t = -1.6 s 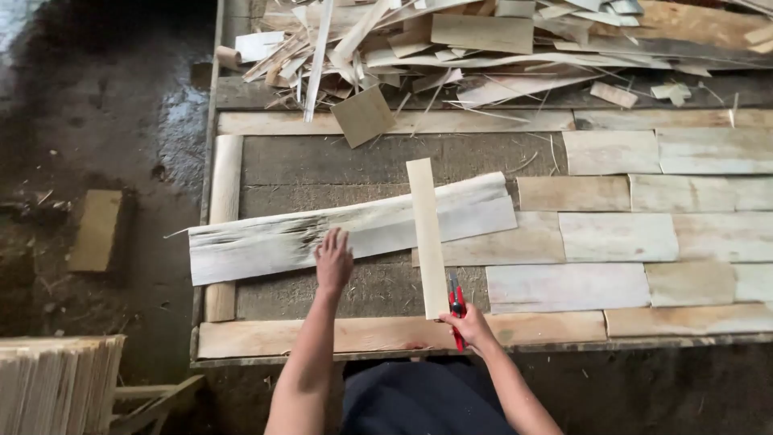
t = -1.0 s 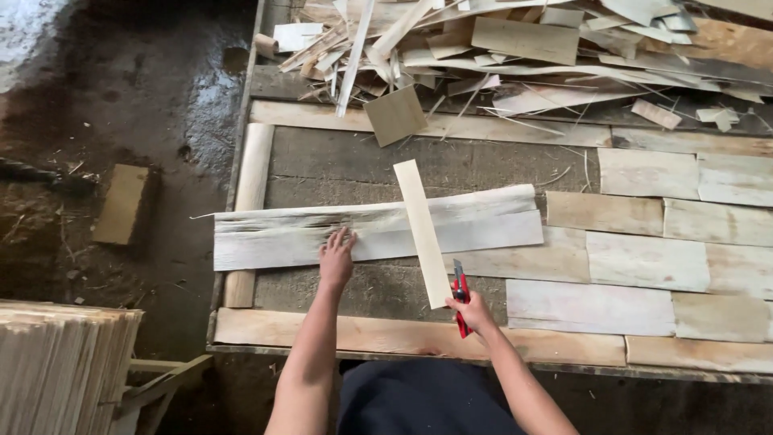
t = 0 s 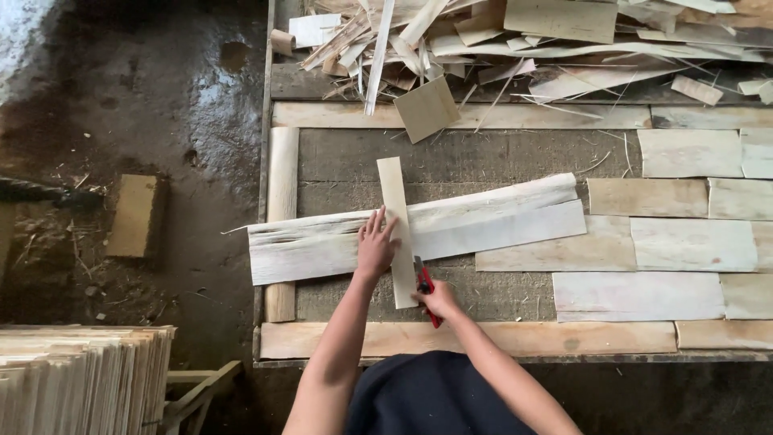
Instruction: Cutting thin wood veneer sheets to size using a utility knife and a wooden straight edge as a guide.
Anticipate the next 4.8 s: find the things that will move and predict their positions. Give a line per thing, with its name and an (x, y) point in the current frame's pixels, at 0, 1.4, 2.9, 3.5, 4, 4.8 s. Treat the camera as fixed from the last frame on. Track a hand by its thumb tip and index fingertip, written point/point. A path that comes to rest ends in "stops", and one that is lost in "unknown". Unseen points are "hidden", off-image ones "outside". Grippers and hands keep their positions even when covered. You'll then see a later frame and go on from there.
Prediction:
red utility knife: (426, 288) (418, 276) (403, 237) (411, 282) (409, 227) (401, 226)
right hand: (412, 297)/(417, 289) (408, 288)/(410, 285) (397, 239)/(405, 243) (406, 292)/(411, 296) (401, 232)/(409, 243) (392, 235)/(401, 241)

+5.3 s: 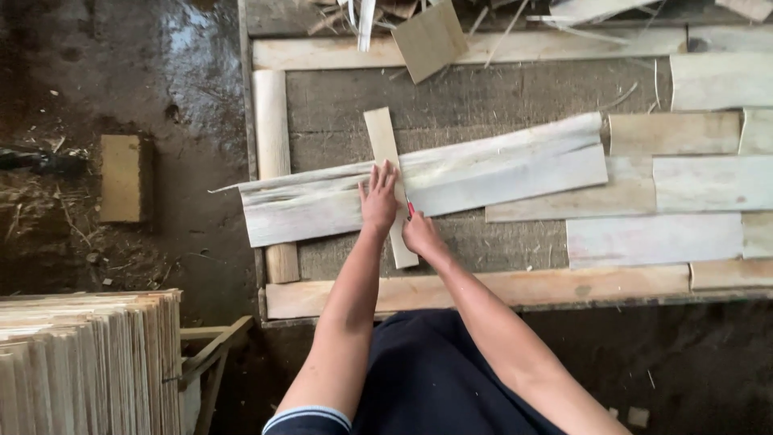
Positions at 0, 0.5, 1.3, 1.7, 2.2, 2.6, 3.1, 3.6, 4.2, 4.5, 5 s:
long pale veneer sheet: (425, 184) (425, 184) (425, 184) (425, 184) (427, 185) (439, 184) (453, 164) (447, 161) (460, 162) (457, 178) (461, 185)
wooden straight edge: (391, 188) (389, 187) (390, 184) (410, 96) (409, 103) stops
red utility knife: (412, 213) (417, 237) (421, 234) (438, 246) (451, 255) stops
left hand: (394, 203)/(397, 170) (398, 207)/(396, 171) (406, 211)/(379, 183) (401, 138)/(391, 106) (416, 206)/(407, 174) (409, 214)/(411, 176) (410, 198)/(427, 160) (420, 191)/(425, 154) (403, 144)/(390, 120) (415, 154)/(398, 173) (411, 146)/(397, 170)
right hand: (405, 220)/(415, 223) (412, 245)/(417, 251) (408, 250)/(412, 249) (434, 259)/(441, 243) (457, 202)/(458, 213) (474, 191)/(473, 188) (499, 174)/(494, 172) (506, 171)/(498, 173) (505, 177)/(506, 166) (520, 172)/(503, 181) (523, 166)/(505, 177)

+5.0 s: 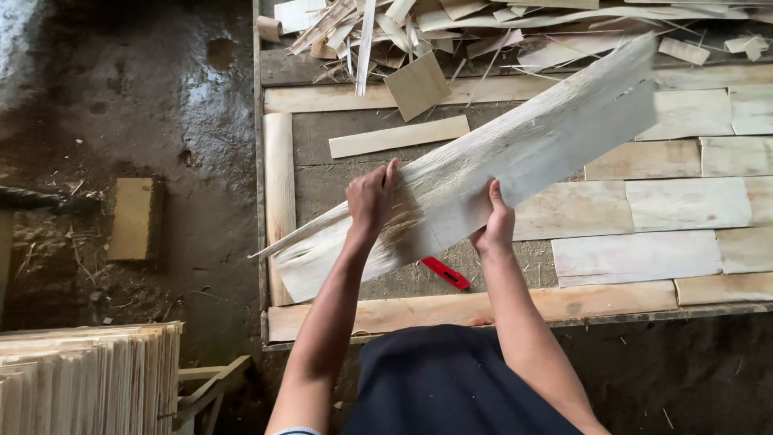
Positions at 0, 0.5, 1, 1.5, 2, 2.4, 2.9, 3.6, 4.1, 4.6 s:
long pale veneer sheet: (444, 197) (436, 213) (446, 208) (431, 203) (412, 192) (409, 205) stops
red utility knife: (443, 272) (443, 272) (443, 272) (443, 272) (443, 272) (443, 272) (433, 247) (423, 221) (395, 195) (392, 195)
left hand: (399, 165)/(388, 188) (384, 166)/(404, 195) (447, 231)/(427, 231) (438, 222)/(414, 223) (383, 228)/(394, 220) (389, 244)/(384, 204) (362, 210)/(360, 195) (363, 195)/(364, 199) (366, 197)/(364, 199) (370, 197)/(363, 199)
right hand: (495, 175)/(482, 187) (483, 173)/(452, 175) (487, 178)/(448, 188) (469, 184)/(482, 158) (455, 209)/(467, 192) (440, 241)/(452, 240) (433, 263)/(434, 255) (426, 240)/(427, 236) (387, 208)/(396, 210) (384, 207)/(393, 208)

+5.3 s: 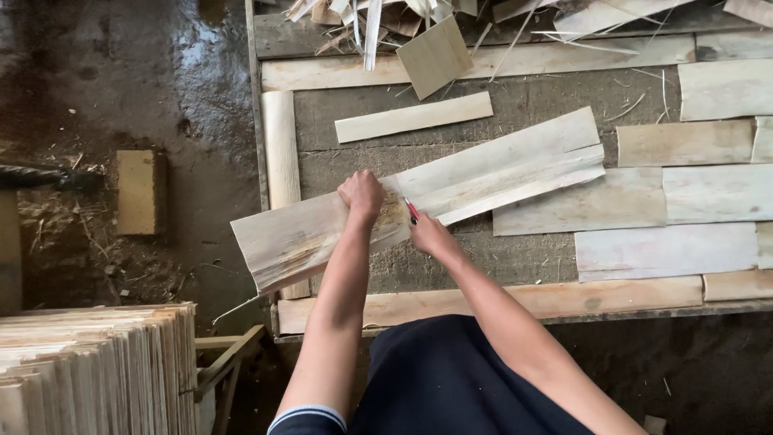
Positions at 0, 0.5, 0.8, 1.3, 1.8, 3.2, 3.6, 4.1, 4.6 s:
long pale veneer sheet: (420, 197) (427, 196) (426, 195) (426, 195) (426, 195) (428, 196) (441, 174) (478, 173) (472, 164)
red utility knife: (413, 213) (423, 220) (423, 230) (421, 234) (425, 244) (457, 267) stops
left hand: (378, 188)/(373, 190) (379, 190)/(367, 178) (397, 212)/(406, 188) (404, 224)/(407, 186) (405, 230)/(406, 187) (405, 245)/(404, 206) (398, 222)/(418, 184) (433, 212)/(454, 177) (416, 216)/(455, 187)
right hand: (403, 231)/(412, 233) (417, 238)/(425, 240) (416, 248)/(427, 246) (414, 253)/(426, 249) (421, 260)/(434, 253) (447, 209)/(456, 217) (481, 191)/(482, 196) (524, 197)/(516, 195) (509, 180)/(507, 178)

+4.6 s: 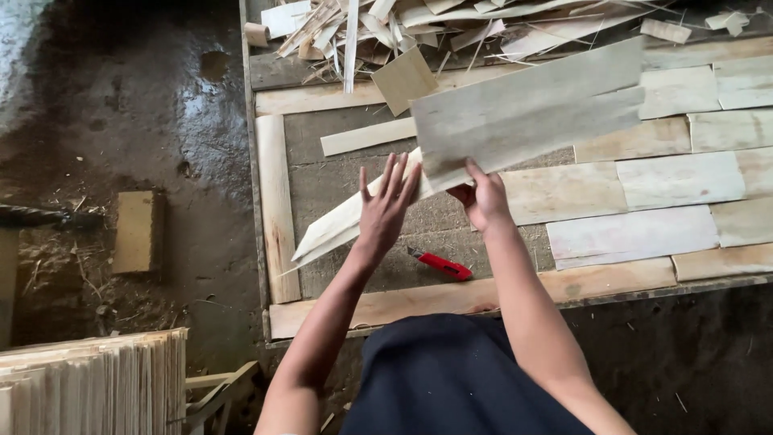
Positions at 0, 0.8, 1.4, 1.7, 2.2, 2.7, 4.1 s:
long pale veneer sheet: (435, 151) (398, 172) (401, 175) (400, 169) stops
red utility knife: (442, 265) (437, 265) (431, 206) (411, 182) (395, 159) (399, 155) (404, 204)
left hand: (390, 200)/(419, 164) (374, 218)/(384, 196) (381, 219)/(383, 198) (392, 214)/(381, 191) (377, 217)/(366, 173) (379, 216)/(367, 172) (375, 222)/(389, 171)
right hand: (468, 162)/(468, 164) (420, 257)/(432, 244) (419, 199)/(421, 203) (412, 190)/(405, 178) (395, 178)/(384, 143) (403, 173)/(398, 150) (398, 211)/(405, 211)

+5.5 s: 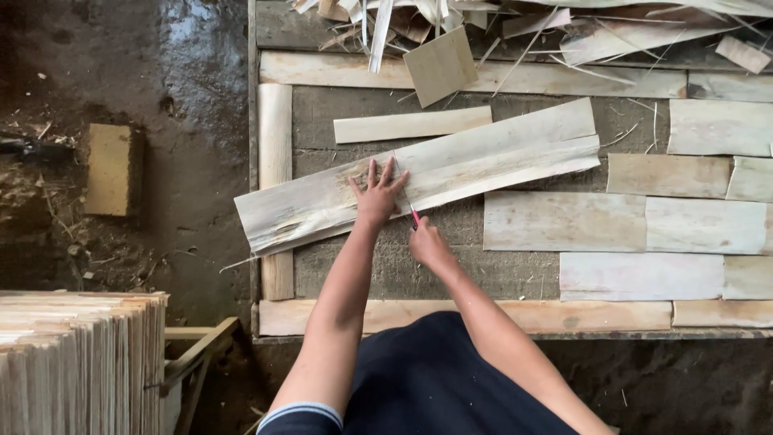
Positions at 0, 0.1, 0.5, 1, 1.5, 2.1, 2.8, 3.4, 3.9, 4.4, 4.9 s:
red utility knife: (415, 220) (416, 220) (417, 220) (418, 228) (417, 217) (416, 216) (416, 218) (416, 216) (416, 224) (420, 228) (421, 252)
right hand: (406, 238)/(421, 230) (407, 239)/(421, 230) (406, 240)/(419, 235) (411, 246)/(424, 239) (408, 232)/(418, 229) (406, 232)/(415, 231) (407, 235)/(416, 235) (405, 233)/(417, 229) (405, 241)/(419, 231) (409, 245)/(418, 244) (416, 262)/(429, 255)

